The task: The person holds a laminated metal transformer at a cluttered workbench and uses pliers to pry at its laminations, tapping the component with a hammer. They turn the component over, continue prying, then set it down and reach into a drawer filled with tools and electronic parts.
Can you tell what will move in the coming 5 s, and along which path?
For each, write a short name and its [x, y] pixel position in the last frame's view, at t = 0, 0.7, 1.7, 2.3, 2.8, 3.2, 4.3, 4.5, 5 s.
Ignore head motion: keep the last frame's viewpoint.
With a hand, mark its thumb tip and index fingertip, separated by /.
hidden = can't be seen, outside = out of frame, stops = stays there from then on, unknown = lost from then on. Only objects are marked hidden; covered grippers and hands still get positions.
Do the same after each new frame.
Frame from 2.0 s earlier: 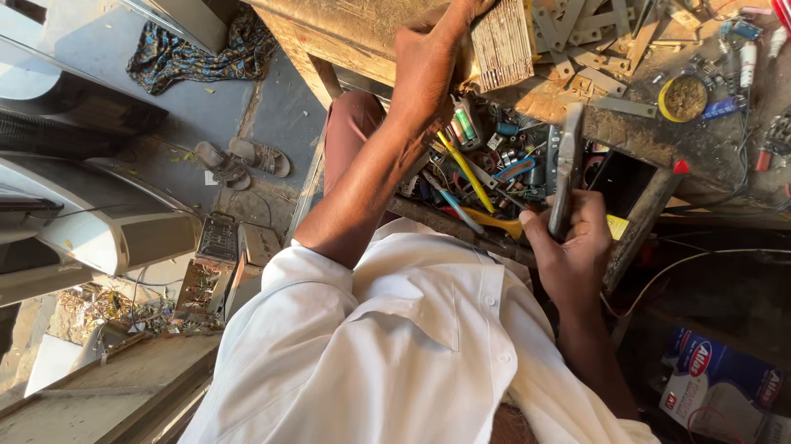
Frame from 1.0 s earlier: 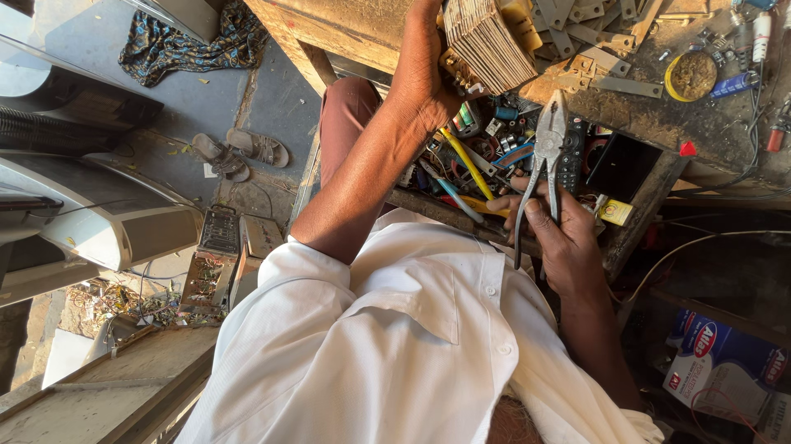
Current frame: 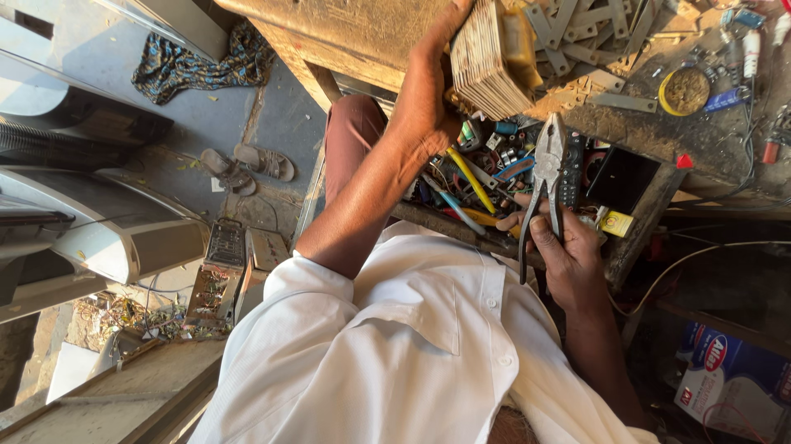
laminated metal transformer: [493, 57] [504, 57] [522, 59] [503, 60] [506, 70] [512, 61] [511, 59] [511, 57] [519, 63]
left hand: [452, 15]/[495, 21] [496, 26]/[488, 10] [550, 52]/outside [511, 104]/outside [505, 139]/[506, 27] [502, 65]/[504, 3] [489, 32]/outside [489, 22]/outside [498, 29]/[488, 10]
right hand: [534, 217]/[520, 197] [535, 217]/[521, 196] [528, 212]/[513, 193] [524, 212]/[510, 193] [528, 208]/[514, 190] [529, 207]/[515, 187] [524, 207]/[513, 185] [522, 211]/[516, 184] [530, 229]/[553, 188]

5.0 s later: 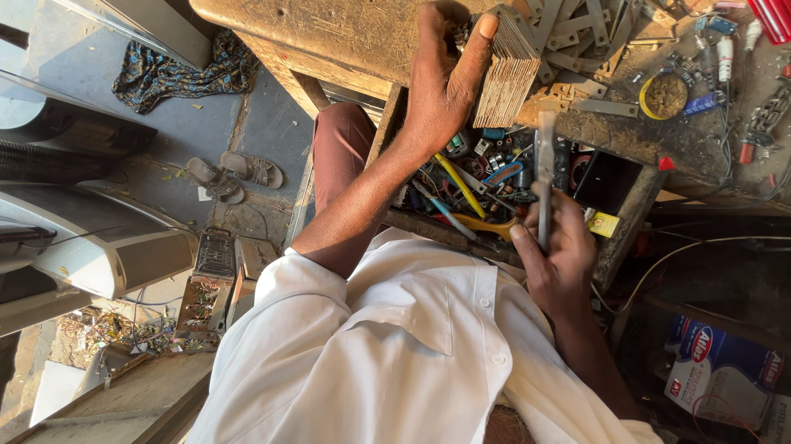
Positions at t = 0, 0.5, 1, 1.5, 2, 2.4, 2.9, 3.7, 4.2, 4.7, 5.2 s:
laminated metal transformer: [504, 72] [511, 84] [516, 85] [510, 88] [512, 84] [519, 86] [513, 83] [503, 81] [507, 80] [507, 89] [499, 94]
steel pliers with dark handles: [545, 183] [675, 333] [527, 154] [633, 325] [677, 317] [528, 151] [616, 285] [657, 312] [601, 179] [535, 149] [628, 295]
left hand: [482, 39]/[472, 20] [496, 42]/[463, 28] [489, 40]/[459, 39] [492, 43]/[447, 24] [492, 40]/[441, 13] [495, 38]/[444, 6] [486, 39]/[436, 6] [482, 39]/[429, 6] [484, 42]/[427, 4] [475, 37]/[432, 7] [480, 45]/[433, 11]
right hand: [520, 233]/[541, 192] [562, 234]/[550, 221] [513, 214]/[511, 207] [519, 209]/[505, 213] [540, 214]/[527, 213] [522, 195]/[506, 205] [546, 225]/[531, 226] [523, 191]/[508, 208] [531, 200]/[516, 211] [532, 210]/[516, 221] [543, 214]/[517, 222]

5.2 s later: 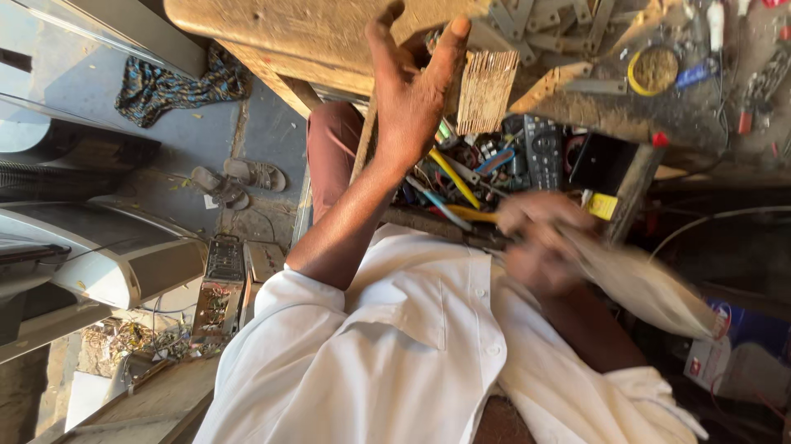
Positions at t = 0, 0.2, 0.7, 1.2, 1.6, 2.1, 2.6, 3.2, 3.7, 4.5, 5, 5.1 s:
laminated metal transformer: [483, 81] [484, 80] [494, 77] [503, 99] [521, 128] [513, 103] [504, 96] [511, 89] [495, 62] [501, 30] [504, 34] [496, 26]
steel pliers with dark handles: [624, 277] [619, 182] [506, 137] [617, 93] [656, 100] [699, 108] [633, 161] [545, 149] [679, 323] [553, 121] [528, 105] [649, 227]
left hand: [459, 33]/[410, 1] [463, 35]/[414, 3] [471, 38]/outside [511, 112]/[448, 9] [520, 178]/[476, 5] [470, 69]/[498, 75] [467, 71]/[461, 35] [481, 78]/[476, 34] [469, 44]/[471, 4] [467, 24]/outside [470, 19]/outside [469, 19]/outside
right hand: [534, 200]/[509, 209] [530, 196]/[511, 207] [507, 180]/[496, 184] [569, 136]/[549, 140] [547, 161]/[568, 119] [540, 136]/[578, 110] [562, 202]/[553, 201] [543, 199]/[531, 214] [536, 195]/[529, 194] [514, 169]/[512, 178] [515, 162]/[510, 173] [524, 176]/[511, 183]

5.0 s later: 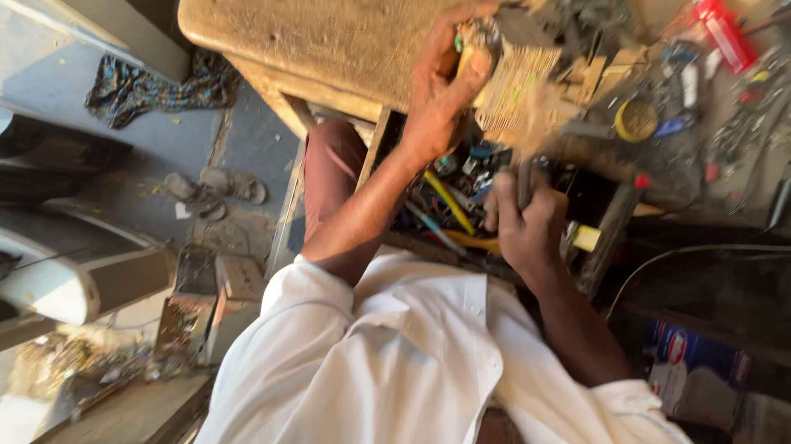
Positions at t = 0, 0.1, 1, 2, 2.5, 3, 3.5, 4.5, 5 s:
laminated metal transformer: [510, 76] [503, 69] [502, 85] [506, 88] [504, 95] [512, 94] [507, 98] [483, 71] [470, 88]
steel pliers with dark handles: [529, 142] [641, 263] [604, 281] [561, 183] [512, 149] [567, 208] [609, 284] [501, 215] [475, 202]
left hand: [481, 60]/[482, 23] [480, 60]/[479, 22] [479, 74]/[479, 39] [474, 71]/[480, 42] [472, 71]/[481, 50] [471, 67]/[487, 49] [465, 73]/[484, 56] [439, 68]/[481, 40] [430, 82]/[487, 70]
right hand: [515, 194]/[509, 203] [527, 209]/[512, 214] [515, 216]/[500, 216] [506, 205]/[494, 216] [516, 206]/[501, 213] [514, 209]/[507, 214] [522, 216]/[508, 225] [502, 231]/[522, 227] [489, 229]/[506, 224]

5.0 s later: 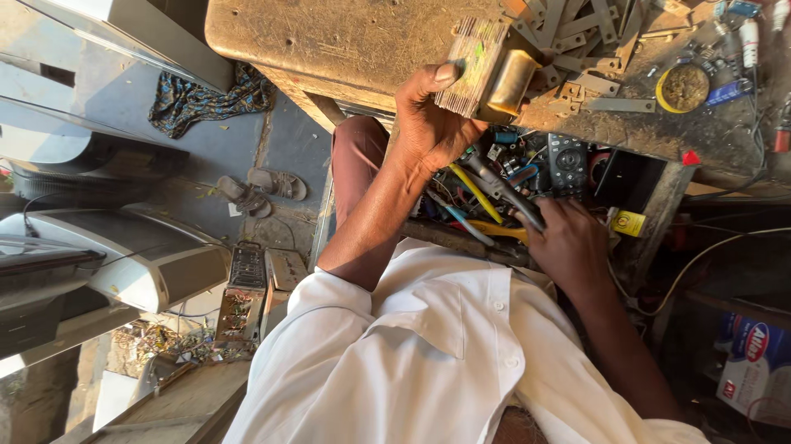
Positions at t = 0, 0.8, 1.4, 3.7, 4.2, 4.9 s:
laminated metal transformer: [487, 72] [481, 93] [481, 122] [489, 62] [488, 72] [467, 68]
steel pliers with dark handles: [504, 190] [554, 181] [565, 189] [509, 201] [500, 202] [528, 193]
left hand: [444, 70]/[506, 51] [433, 60]/[515, 51] [433, 86]/[524, 75] [488, 51]/[476, 35] [493, 118]/[458, 17] [433, 29]/[447, 21]
right hand: [520, 217]/[538, 211] [556, 223]/[539, 207] [566, 231]/[548, 215] [520, 225]/[534, 190] [516, 226]/[527, 188] [521, 222]/[552, 204]

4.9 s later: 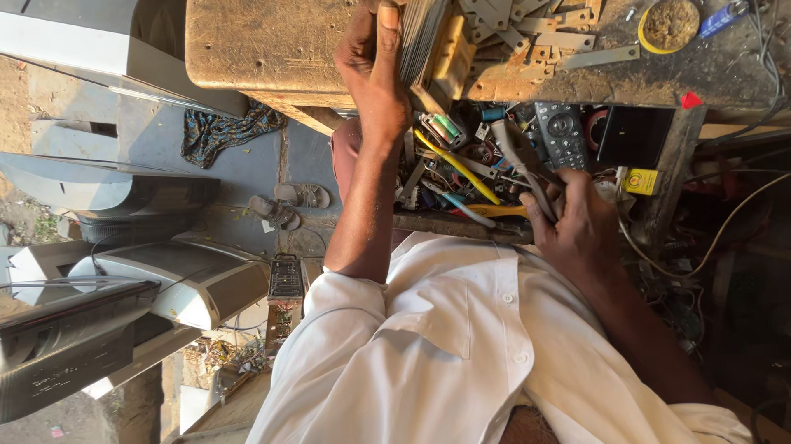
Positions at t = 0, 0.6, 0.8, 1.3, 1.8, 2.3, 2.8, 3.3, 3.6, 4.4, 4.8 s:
laminated metal transformer: [433, 52] [438, 78] [440, 67] [460, 74] [437, 80] [429, 85] [429, 81] [433, 83] [451, 92] [452, 101] [442, 92]
steel pliers with dark handles: [525, 166] [533, 148] [589, 121] [558, 137] [599, 156] [661, 225] [525, 150] [565, 143] [546, 129] [620, 136] [606, 137]
left hand: [389, 21]/[403, 9] [370, 45]/[415, 15] [387, 48]/[412, 11] [399, 43]/[426, 15] [351, 27]/[401, 27] [359, 50]/[391, 20] [374, 56]/[390, 10] [389, 64]/[401, 21] [419, 74]/[419, 27] [439, 83]/[431, 39] [422, 75]/[417, 31]
right hand: [523, 198]/[553, 174] [527, 187]/[557, 159] [556, 173]/[571, 147] [549, 193]/[559, 156] [568, 178]/[607, 144] [569, 180]/[589, 160] [546, 182]/[571, 133] [555, 181]/[597, 137] [561, 170]/[603, 122] [580, 171]/[625, 111] [591, 177]/[629, 134]

